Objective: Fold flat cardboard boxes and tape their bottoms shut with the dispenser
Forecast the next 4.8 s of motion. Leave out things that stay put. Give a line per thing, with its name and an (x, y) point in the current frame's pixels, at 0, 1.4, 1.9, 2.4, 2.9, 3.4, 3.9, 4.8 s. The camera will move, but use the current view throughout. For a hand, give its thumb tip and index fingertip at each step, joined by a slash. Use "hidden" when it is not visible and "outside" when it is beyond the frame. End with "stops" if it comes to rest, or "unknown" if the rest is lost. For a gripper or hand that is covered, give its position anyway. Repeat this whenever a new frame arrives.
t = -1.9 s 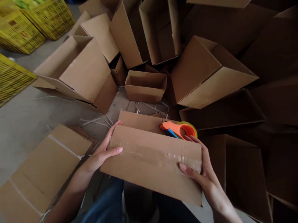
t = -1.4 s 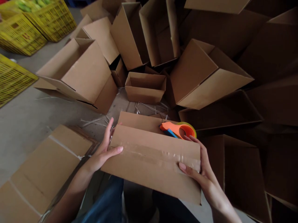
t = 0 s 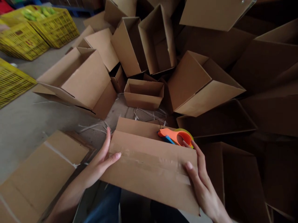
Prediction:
taped cardboard box: (150, 169) (143, 155) (139, 153) (135, 165) (172, 63) outside stops
orange and blue tape dispenser: (176, 137) (176, 137) (176, 137) (176, 137) (176, 137) (176, 137) (177, 140) (219, 176)
left hand: (117, 150)/(108, 129) (105, 149)/(116, 146) (99, 148)/(108, 157) (86, 152)/(97, 146) (103, 135)/(115, 135) (141, 181)/(145, 152) (139, 175)/(144, 151) (136, 172)/(144, 151)

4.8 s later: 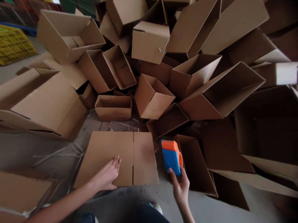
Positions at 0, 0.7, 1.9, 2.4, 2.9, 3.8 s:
orange and blue tape dispenser: (171, 157) (164, 159) (154, 159) stops
foldable untaped cardboard box: (119, 158) (119, 158) (122, 159) (128, 156) (132, 163) (131, 167)
left hand: (115, 187)/(122, 162) (113, 185)/(121, 162) (90, 160)/(90, 161) (60, 153)/(81, 153) (45, 160)/(75, 160) (66, 164)/(73, 145)
right hand: (170, 169)/(170, 167) (162, 166)/(162, 162) (152, 168)/(154, 159) unknown

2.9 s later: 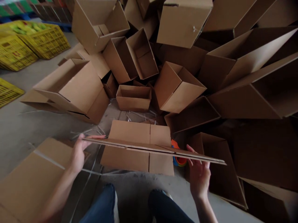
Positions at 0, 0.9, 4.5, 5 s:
foldable untaped cardboard box: (151, 150) (151, 152) (139, 149) (138, 149)
left hand: (81, 135)/(101, 139) (97, 140)/(100, 126) (111, 133)/(114, 124) (117, 134)/(114, 124)
right hand: (207, 160)/(196, 153) (203, 166)/(210, 147) unknown

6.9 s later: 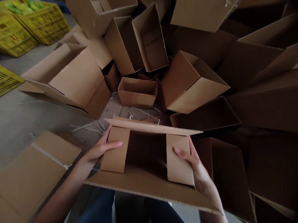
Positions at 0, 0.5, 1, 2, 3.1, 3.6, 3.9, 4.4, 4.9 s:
foldable untaped cardboard box: (148, 160) (147, 161) (147, 161) (147, 164) (147, 167) (148, 167) (148, 164) (148, 163) (144, 162)
left hand: (122, 141)/(120, 125) (123, 142)/(121, 124) (123, 142)/(119, 116) (122, 141)/(116, 121) (120, 142)/(113, 135) (109, 143)/(113, 137) (113, 143)/(112, 123) (116, 143)/(114, 130) (114, 145)/(115, 141)
right hand: (176, 147)/(178, 133) (176, 147)/(178, 134) (176, 145)/(191, 124) (179, 147)/(189, 140) (205, 156)/(193, 153) (196, 157)/(191, 153) (188, 154)/(187, 134) (185, 152)/(186, 130) (178, 205)/(172, 191)

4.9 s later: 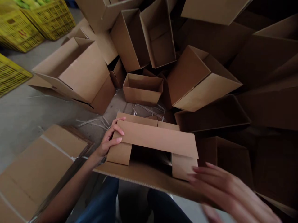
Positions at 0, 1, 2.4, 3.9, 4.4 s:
foldable untaped cardboard box: (152, 156) (153, 151) stops
left hand: (121, 139)/(122, 135) (122, 139)/(122, 136) (121, 140)/(123, 137) (128, 139)/(126, 115) (129, 139)/(118, 112)
right hand: (188, 198)/(182, 185) (148, 153)/(153, 156) (159, 150)/(155, 145) (163, 143)/(173, 115) (185, 150)/(192, 130)

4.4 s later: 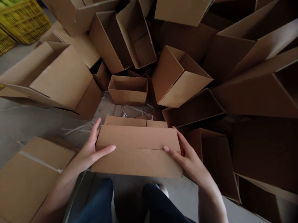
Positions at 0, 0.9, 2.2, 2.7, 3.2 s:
orange and blue tape dispenser: (181, 147) hidden (181, 150) outside outside
left hand: (113, 143)/(101, 117) (116, 143)/(111, 125) (111, 142)/(98, 119) (93, 202)/(97, 182) outside
right hand: (166, 146)/(173, 126) (165, 146)/(170, 130) (173, 152)/(174, 150) outside outside/(206, 208)

